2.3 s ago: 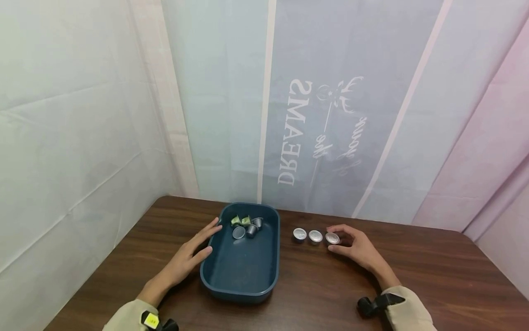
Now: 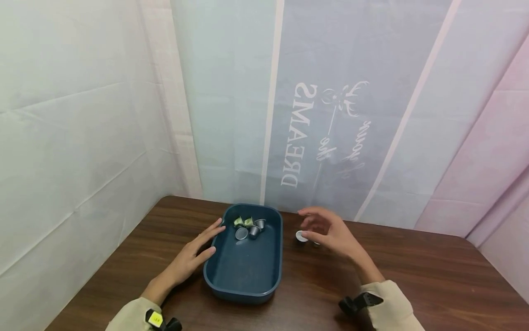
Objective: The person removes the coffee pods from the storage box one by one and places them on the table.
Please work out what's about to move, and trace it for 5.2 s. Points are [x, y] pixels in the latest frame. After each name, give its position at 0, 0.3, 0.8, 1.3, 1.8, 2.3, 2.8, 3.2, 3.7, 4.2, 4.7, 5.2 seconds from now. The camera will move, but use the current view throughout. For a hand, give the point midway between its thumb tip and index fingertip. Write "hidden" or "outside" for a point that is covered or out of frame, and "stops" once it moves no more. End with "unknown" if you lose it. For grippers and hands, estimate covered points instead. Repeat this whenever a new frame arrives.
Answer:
dark coffee pod with silver lid: [241, 234] [241, 234] [241, 234] [241, 234] [241, 234] [241, 233] [242, 235] [238, 239] [231, 242] [230, 243] [232, 244] [233, 248]
right hand: [306, 226] [289, 224] [268, 225] [248, 229] [241, 229] [240, 234] [241, 238] [240, 238] [238, 244] [235, 245] [234, 248] [233, 251]

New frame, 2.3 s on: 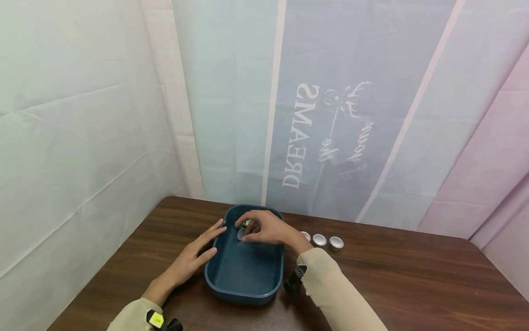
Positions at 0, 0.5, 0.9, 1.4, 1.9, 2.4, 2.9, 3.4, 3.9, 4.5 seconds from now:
dark coffee pod with silver lid: [242, 234] [244, 236] [239, 240] [232, 243] [231, 244] [233, 245] [234, 249] [235, 251] [237, 242] [254, 229]
right hand: [241, 235] [242, 239] [241, 239] [239, 245] [236, 246] [236, 248] [235, 252] [235, 253] [237, 244] [255, 229]

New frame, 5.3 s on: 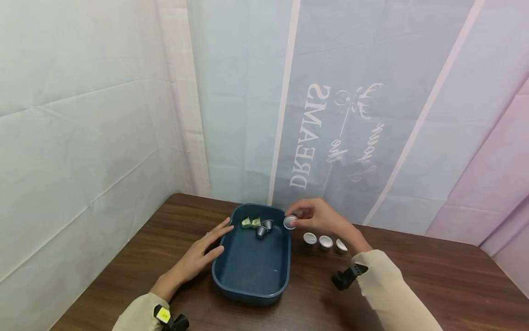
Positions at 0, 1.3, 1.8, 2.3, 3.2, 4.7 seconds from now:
dark coffee pod with silver lid: [291, 222] [355, 229] [362, 239] [354, 252] [355, 253] [357, 249]
right hand: [293, 222] [360, 228] [367, 238] [369, 245] [363, 253] [368, 246]

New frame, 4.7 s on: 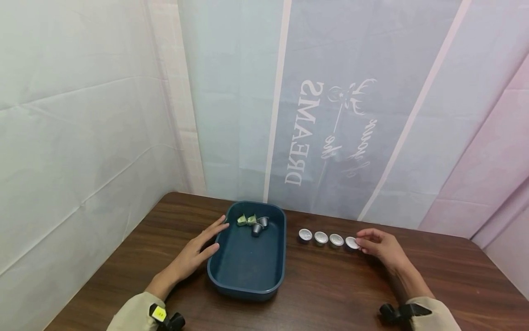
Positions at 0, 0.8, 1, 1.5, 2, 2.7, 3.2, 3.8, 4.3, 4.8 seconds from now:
dark coffee pod with silver lid: [257, 229] [257, 229] [257, 229] [257, 229] [257, 229] [257, 229] [257, 229] [242, 231] [236, 234] [237, 237]
right hand: [363, 241] [374, 221] [362, 217] [332, 210] [290, 217] [261, 217] [263, 213] [243, 228] [237, 231] [236, 242]

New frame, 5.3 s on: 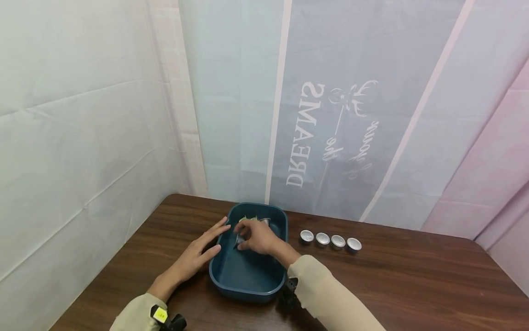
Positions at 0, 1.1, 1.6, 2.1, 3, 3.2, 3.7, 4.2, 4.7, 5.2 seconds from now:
dark coffee pod with silver lid: [240, 239] [252, 225] [264, 224] [285, 222] [308, 236] [312, 242] [311, 251] stops
right hand: [238, 242] [254, 228] [268, 227] [290, 226] [310, 241] [314, 246] [314, 258] stops

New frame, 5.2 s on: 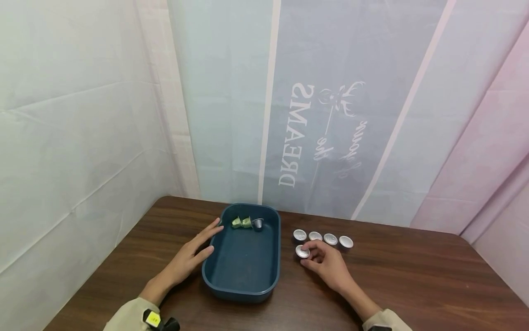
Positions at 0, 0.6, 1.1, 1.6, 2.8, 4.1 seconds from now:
right hand: [306, 259] [306, 258] [308, 259] [312, 261] [279, 228] [237, 225]

